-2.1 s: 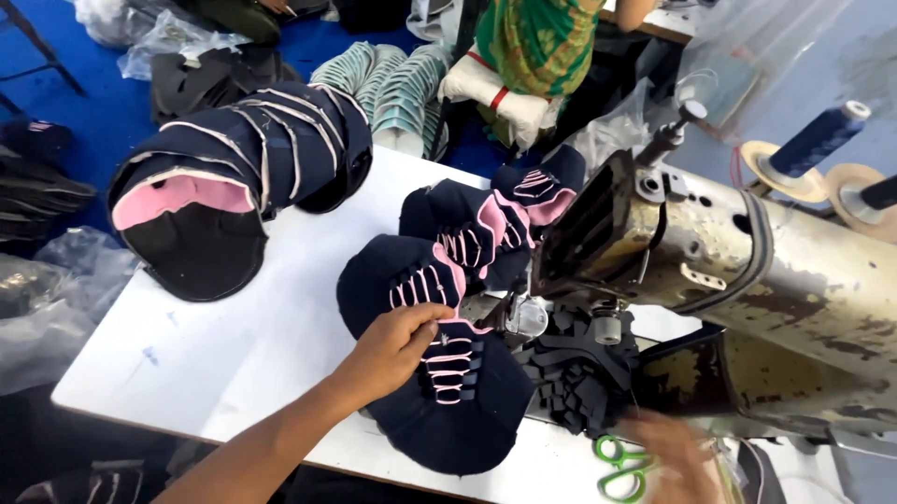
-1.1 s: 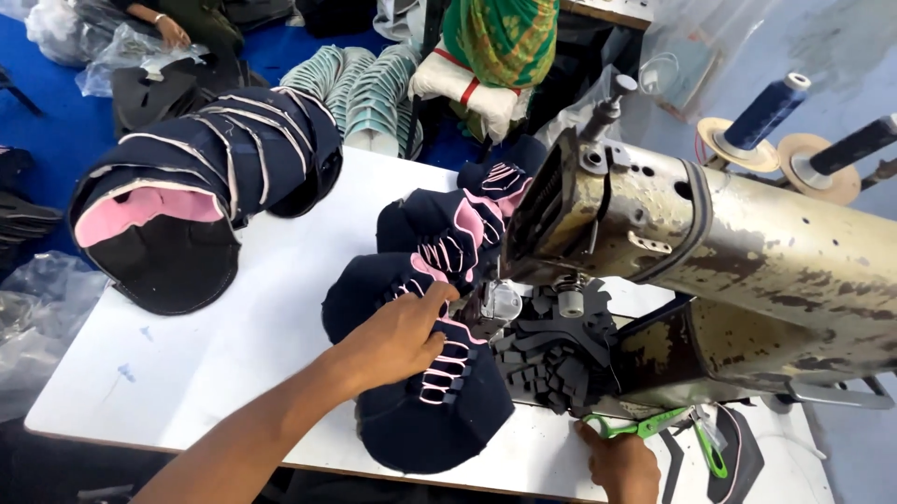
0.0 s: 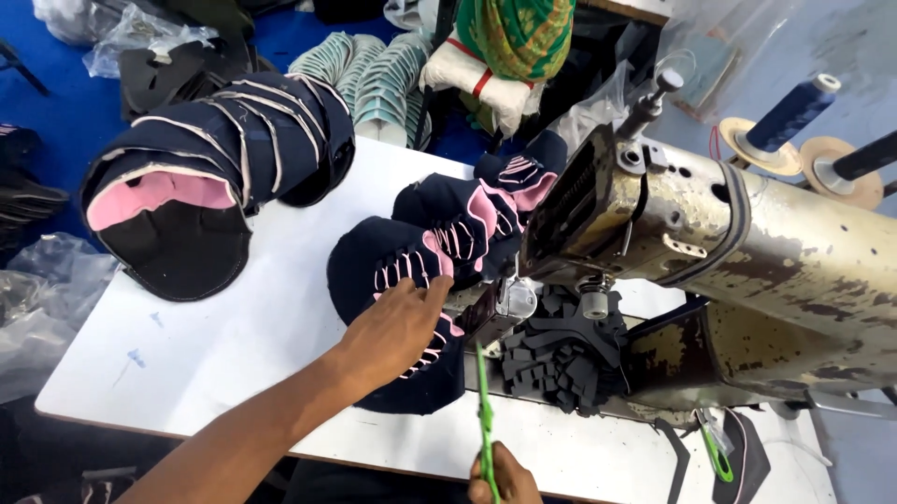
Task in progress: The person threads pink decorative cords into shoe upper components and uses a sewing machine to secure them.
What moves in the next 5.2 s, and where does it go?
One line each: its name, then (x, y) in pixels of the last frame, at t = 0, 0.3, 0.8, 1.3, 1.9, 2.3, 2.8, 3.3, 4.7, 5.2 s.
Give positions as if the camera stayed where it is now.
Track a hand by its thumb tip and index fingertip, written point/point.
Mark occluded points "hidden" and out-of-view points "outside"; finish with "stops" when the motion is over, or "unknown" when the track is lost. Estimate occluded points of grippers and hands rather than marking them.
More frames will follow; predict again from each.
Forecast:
navy shoe upper with pink cords: (418, 371) (413, 373) (377, 346) (403, 355) (381, 363) (384, 342) (383, 352) stops
green scissors: (485, 420) (468, 415) (516, 412) (507, 420) stops
left hand: (419, 319)/(441, 280) (415, 322)/(440, 281) (408, 317)/(431, 302) (494, 280)/(496, 258) (438, 341)/(423, 277) (369, 327)/(393, 270) (496, 383)/(494, 348) (550, 446)/(551, 430) (467, 375)/(482, 331) unknown
right hand: (473, 475)/(480, 475) (454, 471)/(473, 475) (544, 445)/(548, 415) (532, 348)/(535, 334) (511, 310)/(512, 311) (490, 323)/(485, 323) (496, 461)/(499, 470) (663, 362)/(667, 359) (580, 307)/(575, 305) (666, 280)/(678, 267)

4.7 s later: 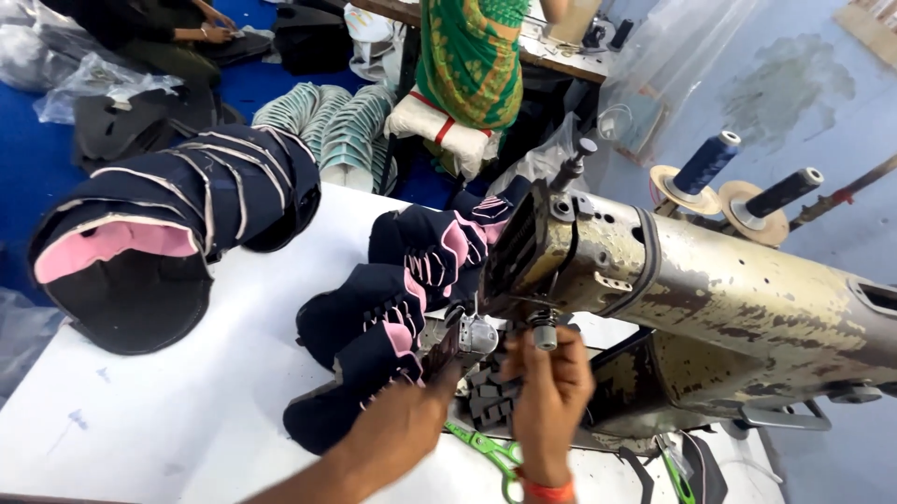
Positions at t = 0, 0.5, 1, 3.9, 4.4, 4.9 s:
green scissors: (488, 448) (488, 448) (488, 448) hidden hidden outside
right hand: (537, 339)/(534, 337) (607, 312)/(615, 300) (573, 385)/(572, 380) unknown

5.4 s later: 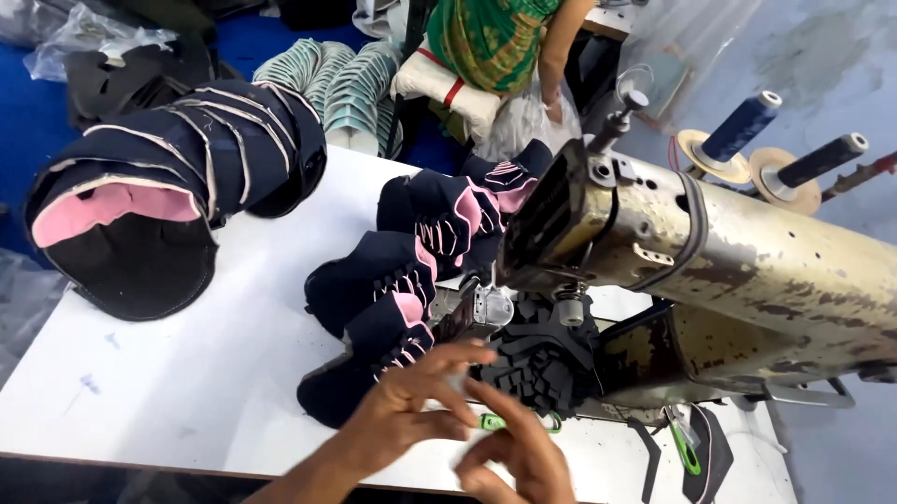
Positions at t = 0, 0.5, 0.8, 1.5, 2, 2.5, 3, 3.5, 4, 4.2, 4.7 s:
left hand: (466, 431)/(468, 419) (470, 322)/(477, 319) (471, 296)/(470, 271) (503, 294)/(495, 254) (496, 290)/(490, 253) (476, 289)/(476, 258) (479, 293)/(480, 273) (455, 294)/(450, 283) (474, 292)/(475, 274) stops
right hand: (471, 471)/(483, 405) (522, 353)/(518, 340) (531, 337)/(536, 333) (516, 312)/(527, 311) (501, 295)/(508, 293) (497, 290)/(508, 291) (495, 289)/(500, 289) (501, 296)/(507, 290) (504, 294)/(504, 291) (507, 293)/(501, 295) (507, 302)/(507, 294)

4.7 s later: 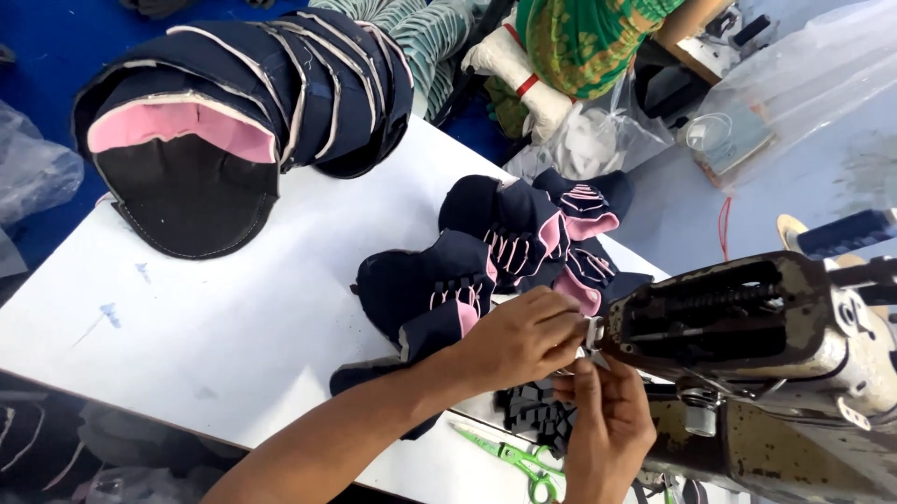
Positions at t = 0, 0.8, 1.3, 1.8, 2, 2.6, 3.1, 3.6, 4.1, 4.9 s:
left hand: (570, 348)/(578, 333) (559, 377)/(574, 351) (565, 359)/(570, 333) (592, 363)/(593, 304) (591, 356)/(595, 309) (594, 356)/(596, 307) (591, 353)/(596, 307) (587, 355)/(593, 310) (567, 339)/(581, 309) (574, 340)/(589, 313)
right hand: (592, 363)/(588, 351) (596, 402)/(591, 396) (597, 386)/(603, 385) (593, 362)/(606, 362) (581, 361)/(594, 360) (594, 356)/(606, 352) (590, 356)/(602, 353) (600, 356)/(610, 355) (598, 357)/(605, 362) (590, 346)/(597, 350)

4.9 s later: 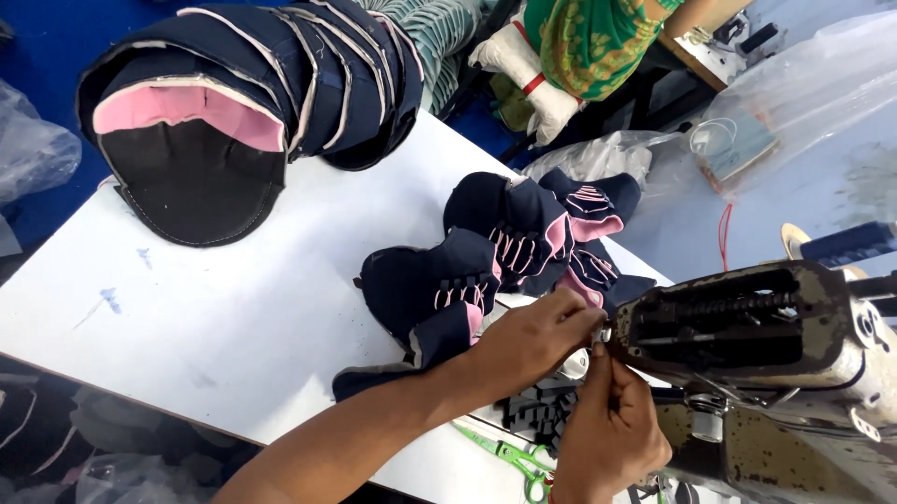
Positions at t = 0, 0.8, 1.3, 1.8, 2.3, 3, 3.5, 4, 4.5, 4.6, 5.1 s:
left hand: (584, 342)/(602, 315) (539, 441)/(541, 442) (576, 367)/(574, 350) (564, 371)/(557, 368) (557, 451)/(553, 451) (558, 497)/(566, 482) (559, 384)/(566, 380) (553, 353)/(548, 344) (553, 356)/(547, 349) (552, 356)/(547, 349) (543, 366)/(553, 342)
right hand: (601, 349)/(607, 353) (610, 430)/(631, 423) (624, 481)/(634, 479) (598, 478)/(608, 483) (593, 478)/(521, 452) (554, 467)/(544, 471) (487, 450)/(491, 422) (587, 443)/(598, 429) (582, 433)/(596, 425) (576, 429)/(588, 421) (570, 360)/(578, 346)

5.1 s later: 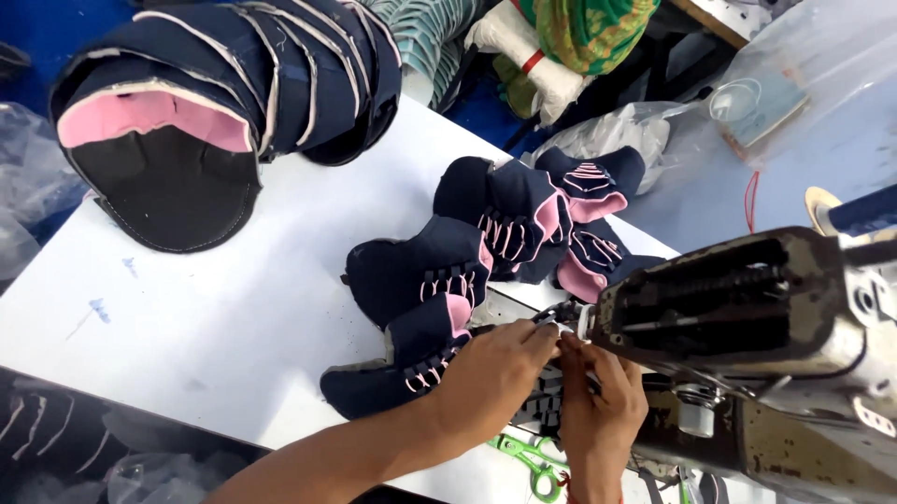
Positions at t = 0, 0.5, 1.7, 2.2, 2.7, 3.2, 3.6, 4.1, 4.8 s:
navy shoe upper with pink cords: (401, 358) (401, 358) (368, 375) (379, 329) (366, 319) (396, 362) stops
navy shoe upper with pink lining: (158, 148) (158, 148) (158, 148) (158, 148) (158, 148) (136, 144) (151, 198) (350, 439) outside
left hand: (540, 363)/(549, 337) (551, 364)/(548, 345) (519, 337)/(523, 294) (375, 341)/(375, 297) (345, 288)/(342, 250) (245, 105)/(236, 101) (271, 174)/(224, 140) outside/(271, 455) outside/(495, 431)
right hand: (572, 354)/(579, 339) (564, 357)/(572, 339) (431, 496)/(430, 485) (440, 488)/(438, 485) (461, 471)/(459, 470) (465, 443)/(470, 440) (467, 439)/(470, 437) (452, 467)/(463, 431) outside/(567, 453)

